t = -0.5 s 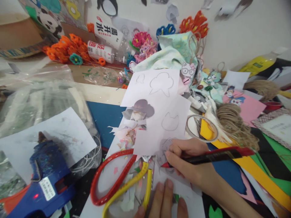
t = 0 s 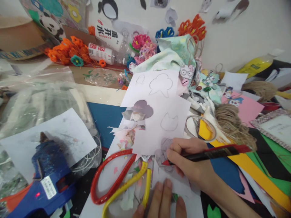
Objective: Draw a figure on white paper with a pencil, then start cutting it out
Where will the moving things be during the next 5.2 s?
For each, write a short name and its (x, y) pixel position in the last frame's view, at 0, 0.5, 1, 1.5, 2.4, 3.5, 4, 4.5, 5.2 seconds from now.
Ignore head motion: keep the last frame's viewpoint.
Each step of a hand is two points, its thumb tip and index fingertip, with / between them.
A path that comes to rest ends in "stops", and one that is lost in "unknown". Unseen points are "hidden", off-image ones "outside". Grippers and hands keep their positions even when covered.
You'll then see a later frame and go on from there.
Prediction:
black and red pencil: (207, 155) outside outside outside (193, 166) (145, 178) (142, 175) (141, 178) (146, 182)
right hand: (166, 151)/(182, 168) (243, 131)/(266, 150) outside outside/(267, 105) (215, 156)/(196, 134) (160, 175)/(167, 141) (160, 175)/(166, 142) unknown

